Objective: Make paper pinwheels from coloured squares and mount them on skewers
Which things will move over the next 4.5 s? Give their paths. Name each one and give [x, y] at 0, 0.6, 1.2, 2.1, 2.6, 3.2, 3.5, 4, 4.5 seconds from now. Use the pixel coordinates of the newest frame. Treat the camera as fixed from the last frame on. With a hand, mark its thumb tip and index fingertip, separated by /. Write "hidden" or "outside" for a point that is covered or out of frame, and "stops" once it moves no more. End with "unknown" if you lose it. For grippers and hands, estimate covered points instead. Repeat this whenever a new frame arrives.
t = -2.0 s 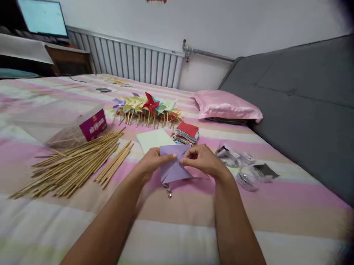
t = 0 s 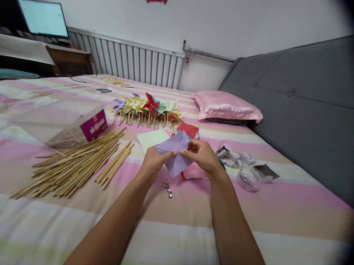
purple paper pinwheel: [176, 152] [164, 146] [165, 147] [164, 144] [166, 145] [168, 144] [168, 144] [167, 143] [176, 152]
left hand: [179, 152]/[176, 146] [164, 145]/[159, 141] [166, 145]/[163, 143] [168, 145]/[162, 142] [170, 145]/[164, 142] [171, 146]/[166, 143] [172, 146]/[167, 142] [170, 145]/[166, 141] [172, 144]/[172, 149]
right hand: [180, 151]/[178, 144] [180, 158]/[176, 153] [174, 158]/[171, 156] [170, 145]/[173, 149] [172, 144]/[176, 150] [173, 144]/[178, 150] [173, 144]/[178, 150] [172, 142]/[184, 133] [182, 148]/[185, 137]

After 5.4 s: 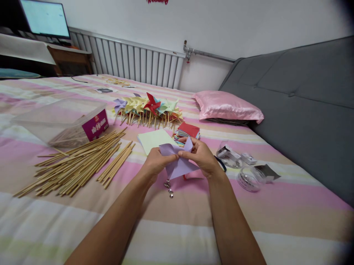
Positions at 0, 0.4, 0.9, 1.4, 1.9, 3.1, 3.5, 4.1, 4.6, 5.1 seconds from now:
purple paper pinwheel: [179, 158] [180, 160] [168, 148] [168, 146] [168, 144] [172, 144] [171, 142] [175, 143] [179, 153] [176, 151]
left hand: [181, 156]/[180, 152] [180, 159]/[180, 156] [168, 147]/[165, 144] [168, 145]/[164, 142] [170, 143]/[166, 141] [174, 146]/[172, 142] [170, 142]/[166, 139] [174, 145]/[173, 142] [180, 155]/[176, 157] [178, 150]/[174, 153]
right hand: [179, 152]/[179, 141] [179, 149]/[180, 141] [196, 135]/[197, 131] [172, 158]/[169, 156] [172, 148]/[173, 150] [176, 144]/[177, 149] [174, 143]/[186, 135] [177, 143]/[177, 144] [178, 154]/[180, 155] [180, 150]/[177, 148]

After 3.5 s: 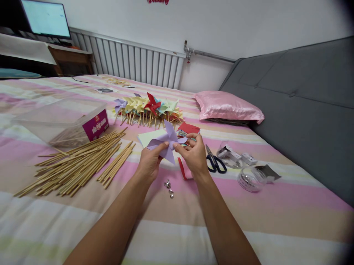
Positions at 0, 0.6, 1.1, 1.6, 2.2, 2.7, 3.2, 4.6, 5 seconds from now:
purple paper pinwheel: [171, 142] [175, 143] [179, 153] [177, 151] [169, 147] [165, 144] [166, 143] [161, 143] [162, 143]
left hand: [170, 142]/[167, 139] [175, 145]/[173, 142] [181, 155]/[177, 157] [178, 150]/[174, 153] [169, 147]/[167, 150] [165, 144]/[162, 145] [167, 144]/[166, 146] [159, 146]/[158, 148] [161, 146]/[158, 149]
right hand: [174, 143]/[186, 135] [177, 143]/[177, 144] [179, 154]/[180, 155] [181, 150]/[178, 148] [182, 143]/[184, 136] [168, 159]/[163, 155] [171, 145]/[170, 148] [168, 189]/[168, 181] [173, 185]/[168, 187]

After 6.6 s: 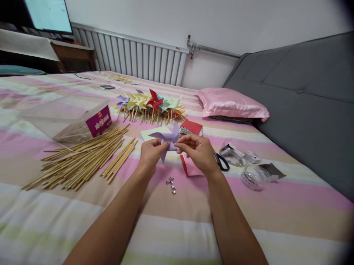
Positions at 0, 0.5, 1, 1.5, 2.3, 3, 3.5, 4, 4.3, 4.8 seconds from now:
left hand: [169, 144]/[165, 149] [177, 145]/[174, 149] [177, 145]/[174, 150] [178, 144]/[172, 150] [177, 142]/[174, 146] stops
right hand: [177, 144]/[178, 143] [177, 145]/[176, 144] [178, 144]/[178, 145] [179, 144]/[180, 145] [177, 144]/[177, 143] [178, 143]/[177, 142] [176, 141]/[184, 132] [176, 142]/[173, 141] stops

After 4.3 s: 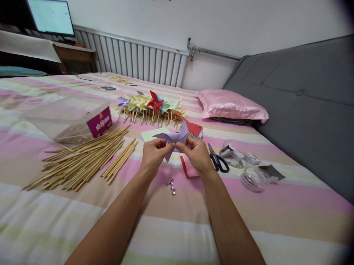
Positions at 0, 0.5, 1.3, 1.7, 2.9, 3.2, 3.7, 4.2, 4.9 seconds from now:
purple paper pinwheel: [175, 141] [175, 141] [175, 140] [176, 143] [181, 145] [181, 145] [182, 144] [205, 142] [207, 147]
bamboo skewer: hidden hidden hidden hidden hidden hidden [133, 147] [175, 148] [182, 153]
left hand: [176, 144]/[174, 146] [178, 144]/[174, 148] [176, 144]/[174, 146] [177, 147]/[175, 149] [129, 162]/[121, 158] [121, 162]/[120, 157] [137, 148]/[135, 149] [176, 154]/[173, 154] [181, 159]/[179, 159]
right hand: [177, 143]/[174, 141] [177, 143]/[174, 141] [176, 143]/[175, 140] [177, 145]/[175, 141] [180, 146]/[181, 142] [180, 147]/[181, 143] [181, 146]/[181, 141] [204, 139]/[197, 141] [210, 143]/[201, 147]

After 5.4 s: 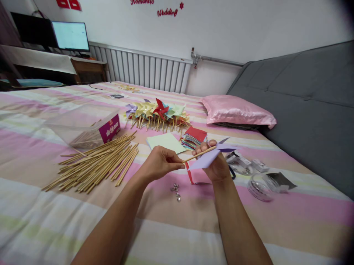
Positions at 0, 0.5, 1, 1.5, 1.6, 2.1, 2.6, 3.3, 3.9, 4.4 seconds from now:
purple paper pinwheel: [211, 155] [209, 155] [196, 137] [192, 131] [190, 130] [157, 145] [138, 181] [152, 175] stops
silver thumbtack: hidden hidden [196, 137] [192, 131] [190, 130] [157, 145] [138, 181] [152, 175] stops
bamboo skewer: [187, 160] [186, 162] [180, 154] [178, 151] [178, 151] [156, 168] [138, 212] [147, 207] stops
left hand: [185, 166]/[182, 167] [184, 169]/[181, 169] [181, 161]/[178, 163] [180, 158]/[178, 160] [180, 157]/[177, 159] [162, 176]/[161, 172] [147, 240]/[149, 224] [152, 239]/[154, 229] stops
right hand: [214, 150]/[205, 149] [213, 153]/[210, 148] [219, 135]/[214, 129] [200, 141]/[202, 138] [198, 140]/[200, 138] [201, 169]/[201, 165] [213, 250]/[209, 243] [207, 250]/[205, 246] stops

